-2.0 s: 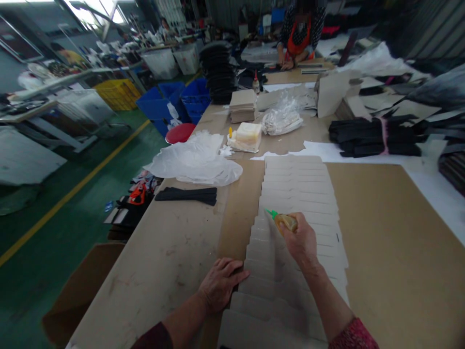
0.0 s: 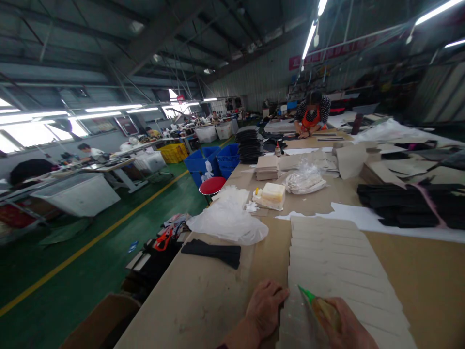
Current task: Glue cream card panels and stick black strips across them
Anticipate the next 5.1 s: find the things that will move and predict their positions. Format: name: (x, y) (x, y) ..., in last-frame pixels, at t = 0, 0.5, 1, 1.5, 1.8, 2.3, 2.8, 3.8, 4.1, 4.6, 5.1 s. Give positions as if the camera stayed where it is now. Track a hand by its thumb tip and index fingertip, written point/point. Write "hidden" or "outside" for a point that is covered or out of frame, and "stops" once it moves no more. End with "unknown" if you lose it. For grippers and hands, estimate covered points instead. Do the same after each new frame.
glue bottle with green nozzle: (324, 312) (325, 307) (328, 310) (339, 316) (354, 322) (388, 336) outside (405, 346) (371, 331) (327, 315) (318, 294)
right hand: (319, 306)/(321, 306) (322, 307)/(325, 302) (325, 309)/(328, 305) (335, 314)/(339, 312) (349, 319)/(355, 319) (381, 331)/(391, 334) outside (398, 341)/(410, 345) (364, 328)/(371, 327) (323, 313)/(327, 310) (314, 295)/(319, 291)

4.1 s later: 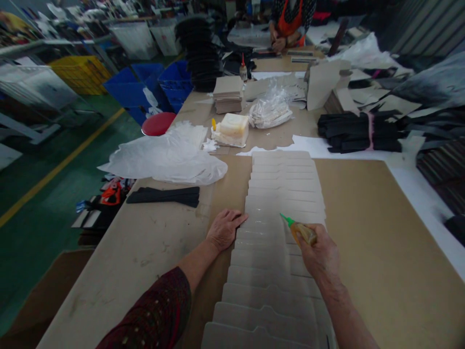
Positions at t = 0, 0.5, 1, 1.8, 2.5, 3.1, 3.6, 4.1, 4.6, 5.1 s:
glue bottle with green nozzle: (302, 232) (272, 229) (268, 216) (281, 215) (312, 219) (336, 220) (302, 216) (271, 216) (331, 214) (330, 212)
right hand: (297, 231)/(302, 229) (269, 229)/(273, 226) (264, 218)/(269, 214) (277, 215)/(282, 211) (309, 217)/(314, 217) (331, 216)/(338, 219) (297, 213)/(303, 214) (269, 214)/(273, 213) (330, 211)/(339, 212) (330, 208)/(337, 211)

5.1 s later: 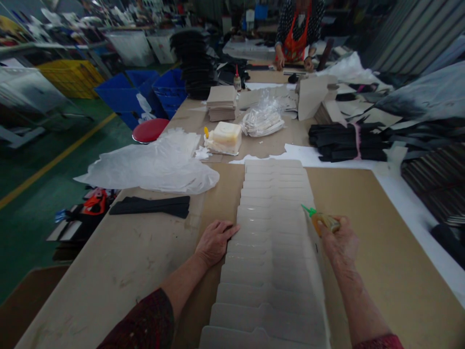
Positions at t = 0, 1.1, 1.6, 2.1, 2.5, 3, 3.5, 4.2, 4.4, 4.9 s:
glue bottle with green nozzle: (323, 222) (312, 220) (292, 217) (266, 215) (263, 213) (303, 218) (329, 221) (293, 211) (276, 203) (262, 200)
left hand: (229, 235)/(240, 227) (229, 235)/(240, 227) (229, 235)/(240, 227) (229, 236)/(241, 228) (230, 236)/(241, 227) (230, 235)/(240, 227) (228, 235)/(240, 227) (238, 210)/(242, 202) (239, 207)/(244, 199) (240, 204)/(245, 196)
right hand: (322, 219)/(329, 221) (309, 217)/(315, 217) (289, 215)/(294, 215) (263, 214)/(267, 212) (260, 212)/(264, 211) (298, 215)/(305, 216) (324, 219)/(331, 221) (288, 210)/(295, 208) (273, 201)/(278, 199) (259, 199)/(263, 197)

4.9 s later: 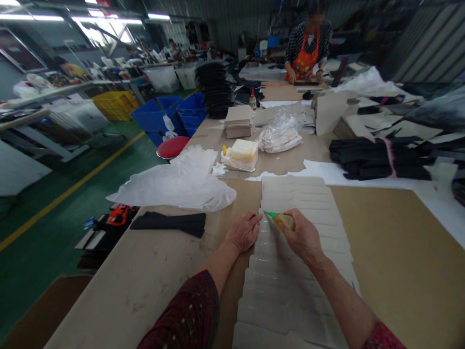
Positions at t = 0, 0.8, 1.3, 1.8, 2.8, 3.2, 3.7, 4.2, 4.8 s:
glue bottle with green nozzle: (283, 222) (300, 221) (283, 222) (304, 222) (354, 225) (359, 226) (334, 224) (299, 225) (330, 225)
right hand: (280, 220)/(284, 218) (296, 219)/(301, 220) (282, 221)/(284, 222) (301, 221)/(306, 221) (349, 222)/(356, 223) (354, 224)/(361, 224) (329, 222)/(336, 222) (296, 223)/(301, 223) (325, 222)/(331, 222)

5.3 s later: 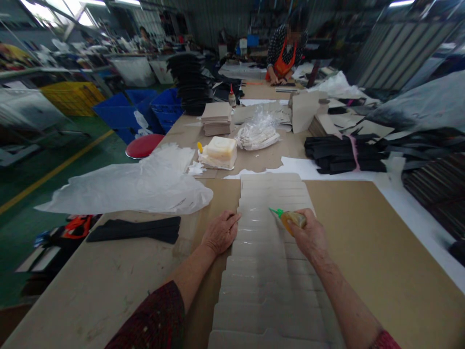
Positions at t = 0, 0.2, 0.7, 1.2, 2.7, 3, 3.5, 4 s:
glue bottle with green nozzle: (293, 221) (298, 221) (295, 219) (325, 212) (301, 207) (293, 206) (270, 206) (261, 206)
right hand: (289, 219)/(295, 218) (293, 219)/(298, 217) (291, 216)/(297, 215) (322, 210)/(329, 209) (297, 205)/(302, 205) (288, 205)/(294, 204) (267, 206)/(272, 204) (258, 206)/(263, 204)

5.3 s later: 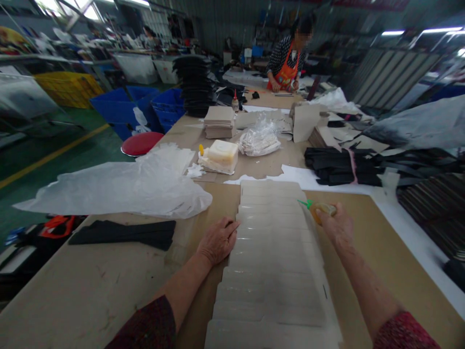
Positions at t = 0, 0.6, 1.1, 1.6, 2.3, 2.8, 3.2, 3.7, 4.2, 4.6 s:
glue bottle with green nozzle: (322, 211) (325, 210) (321, 209) (311, 206) (288, 203) (274, 202) (260, 201) (264, 201) (302, 203) (289, 202)
right hand: (318, 209)/(324, 207) (318, 208)/(326, 208) (317, 209)/(323, 207) (305, 204)/(311, 203) (287, 202)/(292, 201) (270, 201)/(275, 200) (258, 202)/(262, 200) (262, 202)/(266, 199) (298, 202)/(302, 197) (287, 203)/(292, 200)

